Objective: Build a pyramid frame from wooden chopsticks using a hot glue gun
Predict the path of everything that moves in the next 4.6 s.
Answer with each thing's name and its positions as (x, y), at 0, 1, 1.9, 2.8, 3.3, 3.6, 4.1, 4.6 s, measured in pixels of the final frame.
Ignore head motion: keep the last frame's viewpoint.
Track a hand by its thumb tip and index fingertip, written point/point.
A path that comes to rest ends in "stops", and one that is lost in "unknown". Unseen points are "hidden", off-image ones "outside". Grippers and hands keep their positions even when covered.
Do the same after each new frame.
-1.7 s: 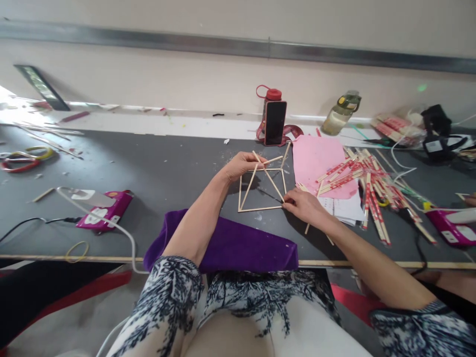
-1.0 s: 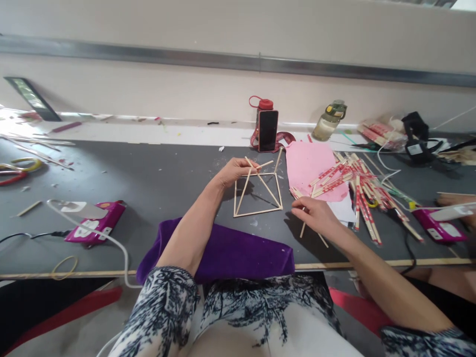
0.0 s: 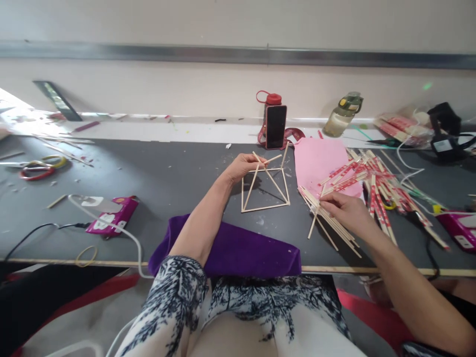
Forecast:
left hand: (265, 167)/(267, 166) (265, 172)/(270, 162) (264, 167)/(267, 164) (240, 173)/(246, 157) (330, 218)/(320, 221) (332, 223)/(331, 225) (317, 223)/(324, 224) (321, 230)/(326, 233)
right hand: (323, 205)/(320, 204) (273, 183)/(272, 184) (285, 185)/(281, 184) (367, 201)/(363, 202) (382, 183)/(376, 185) (366, 176)/(361, 176) (319, 197)/(328, 205) (319, 212)/(320, 208)

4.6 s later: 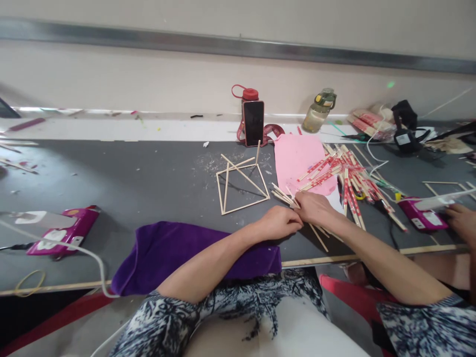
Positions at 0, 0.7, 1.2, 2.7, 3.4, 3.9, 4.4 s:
bundle of bare wooden chopsticks: (303, 212) (302, 185) (333, 177) (292, 183) (311, 187) (318, 193) (294, 203)
left hand: (299, 227)/(303, 229) (319, 195)/(317, 190) (315, 201)/(319, 203) (308, 191)/(316, 198) (316, 214)/(310, 222) (312, 211)/(313, 202) (303, 189)/(313, 195)
right hand: (297, 208)/(298, 204) (302, 177)/(299, 178) (315, 192)/(303, 183) (348, 204)/(325, 193) (303, 201)/(287, 197) (313, 198)/(309, 208) (290, 209)/(287, 218)

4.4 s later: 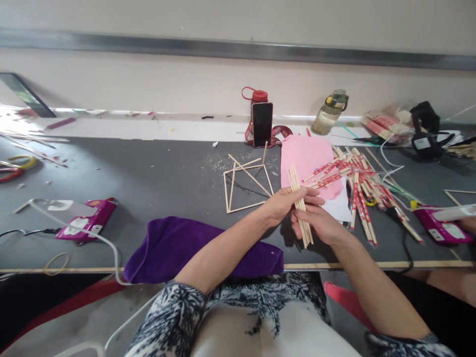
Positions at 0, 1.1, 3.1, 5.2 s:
bundle of bare wooden chopsticks: (300, 205) (295, 187) (296, 208) hidden
left hand: (308, 191)/(319, 197) (302, 168)/(306, 175) (226, 314)/(229, 323) unknown
right hand: (294, 211)/(291, 220) (346, 165)/(318, 161) (294, 228)/(296, 234) unknown

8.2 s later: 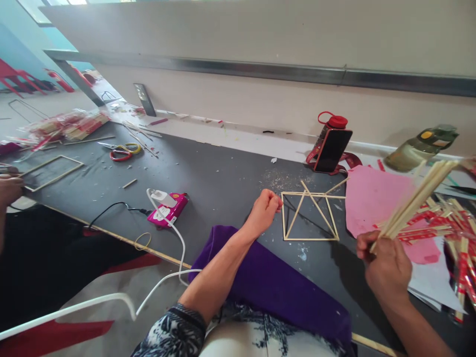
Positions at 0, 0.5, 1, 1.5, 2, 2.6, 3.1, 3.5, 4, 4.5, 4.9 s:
chopstick pyramid frame: (309, 211) (309, 211) (308, 210) (306, 207) (306, 204) (307, 202) (304, 199) (304, 200) (307, 196) stops
bundle of bare wooden chopsticks: hidden (375, 215) (361, 210) (362, 208) (363, 207) (363, 208) (362, 208) (365, 208) (337, 205) (305, 215) (312, 226)
left hand: (277, 199)/(278, 204) (278, 211)/(280, 202) (282, 208)/(283, 198) (283, 200)/(282, 197) (289, 188)/(289, 188) (287, 185)/(287, 187) (282, 181)/(282, 183) (282, 183)/(283, 184) (323, 203)/(324, 192) (308, 198)/(319, 198) (318, 210)/(329, 211)

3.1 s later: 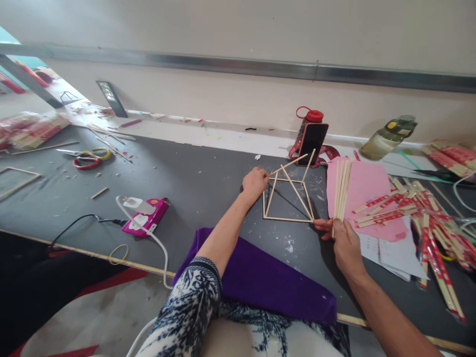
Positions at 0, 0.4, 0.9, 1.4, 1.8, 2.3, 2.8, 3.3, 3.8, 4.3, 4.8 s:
bundle of bare wooden chopsticks: (340, 197) (343, 197) (316, 196) (287, 209) (294, 219) (299, 226) (306, 235) (297, 221) (292, 215) (284, 196) (287, 202)
left hand: (266, 177)/(267, 179) (266, 180)/(268, 181) (302, 195)/(303, 185) (289, 192)/(299, 191) (299, 203)/(309, 203) (310, 213)/(319, 216) (317, 221)/(328, 220) (300, 204)/(312, 202) (296, 199)/(305, 197) (291, 196)/(298, 191) (293, 198)/(299, 197)
right hand: (336, 220)/(327, 223) (337, 221)/(328, 224) (321, 226)/(316, 238) (301, 225)/(292, 237) (321, 212)/(311, 211) (320, 211)/(318, 213) (326, 212)/(324, 216) (345, 235)/(342, 232) (321, 242)/(311, 240) (290, 220)/(287, 228) (288, 220)/(283, 227)

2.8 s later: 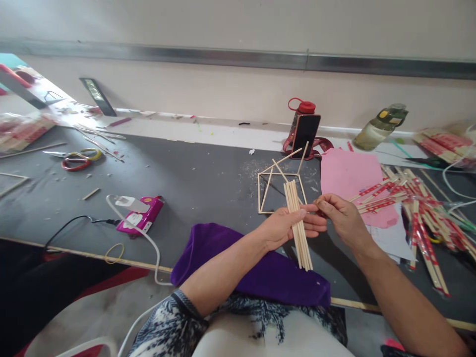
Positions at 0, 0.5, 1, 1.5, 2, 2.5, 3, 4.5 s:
bundle of bare wooden chopsticks: (298, 225) (289, 212) (284, 207) (276, 189) (279, 194) (280, 190) (276, 191) (275, 201)
left hand: (308, 211)/(319, 210) (292, 195)/(304, 193) (288, 191)/(297, 188) (282, 188)/(290, 183) (285, 190)/(291, 189) (287, 191)/(292, 188) (285, 190)/(289, 196) (285, 189)/(284, 199)
right hand: (318, 203)/(316, 207) (336, 224)/(334, 221) (313, 232)/(304, 230) (283, 212)/(280, 220) (281, 211)/(276, 219) (283, 212)/(278, 218) (281, 216)/(276, 224) (343, 215)/(336, 217)

